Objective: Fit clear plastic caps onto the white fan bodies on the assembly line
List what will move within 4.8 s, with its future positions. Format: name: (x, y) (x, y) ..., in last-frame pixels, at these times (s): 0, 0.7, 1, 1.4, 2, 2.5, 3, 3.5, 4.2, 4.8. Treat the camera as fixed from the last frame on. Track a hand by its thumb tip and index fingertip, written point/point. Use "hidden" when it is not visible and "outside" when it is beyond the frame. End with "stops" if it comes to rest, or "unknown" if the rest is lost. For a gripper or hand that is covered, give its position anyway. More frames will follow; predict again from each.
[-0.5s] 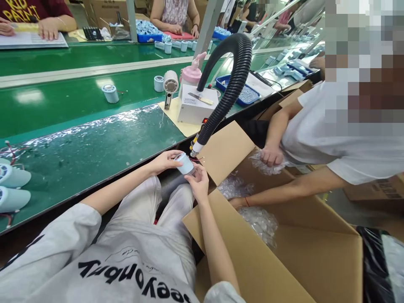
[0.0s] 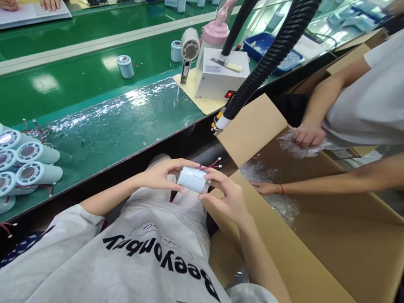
pale blue-white fan body with wires: (192, 179) (174, 173) (173, 169) (160, 168) (151, 172) (176, 176) (173, 179) (177, 183) (178, 188) (179, 189)
clear plastic cap: (206, 185) outside hidden hidden hidden hidden hidden hidden hidden hidden
clear plastic cap: hidden hidden hidden hidden hidden (220, 183) (183, 181) (191, 186) (192, 190) (193, 194)
left hand: (186, 196)/(203, 168) (173, 168)/(178, 168) (171, 157)/(181, 169) (160, 166)/(165, 161) (151, 162)/(156, 162) (185, 165)/(184, 171) (177, 193)/(181, 172) (175, 198)/(185, 170) (172, 205)/(187, 176) (171, 206)/(187, 177)
right hand: (197, 193)/(201, 178) outside outside (288, 193)/(283, 194) unknown

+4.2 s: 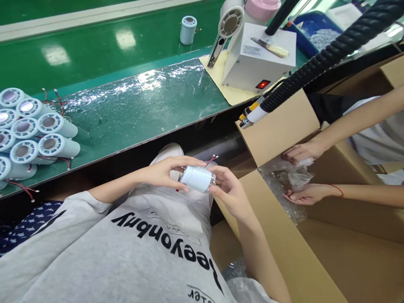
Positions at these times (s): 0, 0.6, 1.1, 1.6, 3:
pale blue-white fan body with wires: (197, 178) (198, 180) (197, 182) (197, 180) (188, 185)
left hand: (190, 194)/(209, 167) (189, 195)/(208, 169) (188, 195)/(207, 171) (191, 197)/(207, 164) (186, 201)/(187, 175)
right hand: (206, 186)/(206, 171) (214, 170)/(202, 175) (210, 165)/(191, 188) (199, 195)/(202, 173) (231, 197)/(225, 186)

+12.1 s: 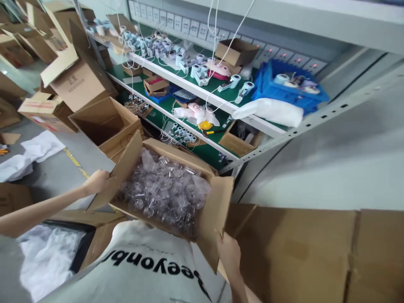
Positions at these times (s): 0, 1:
small cardboard box of clear caps: (164, 192) (196, 156)
right hand: (218, 232)/(217, 239) (228, 182)/(228, 187)

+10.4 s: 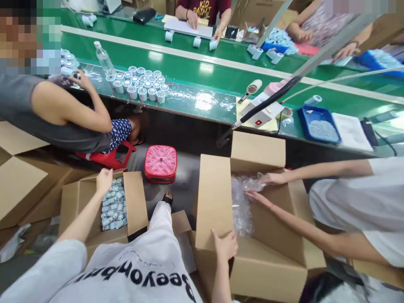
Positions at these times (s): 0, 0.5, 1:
left hand: (113, 168)/(110, 173) (127, 202)/(121, 201) (170, 161)/(166, 157)
right hand: (216, 224)/(235, 229) (221, 229)/(229, 232) (222, 218)/(227, 221)

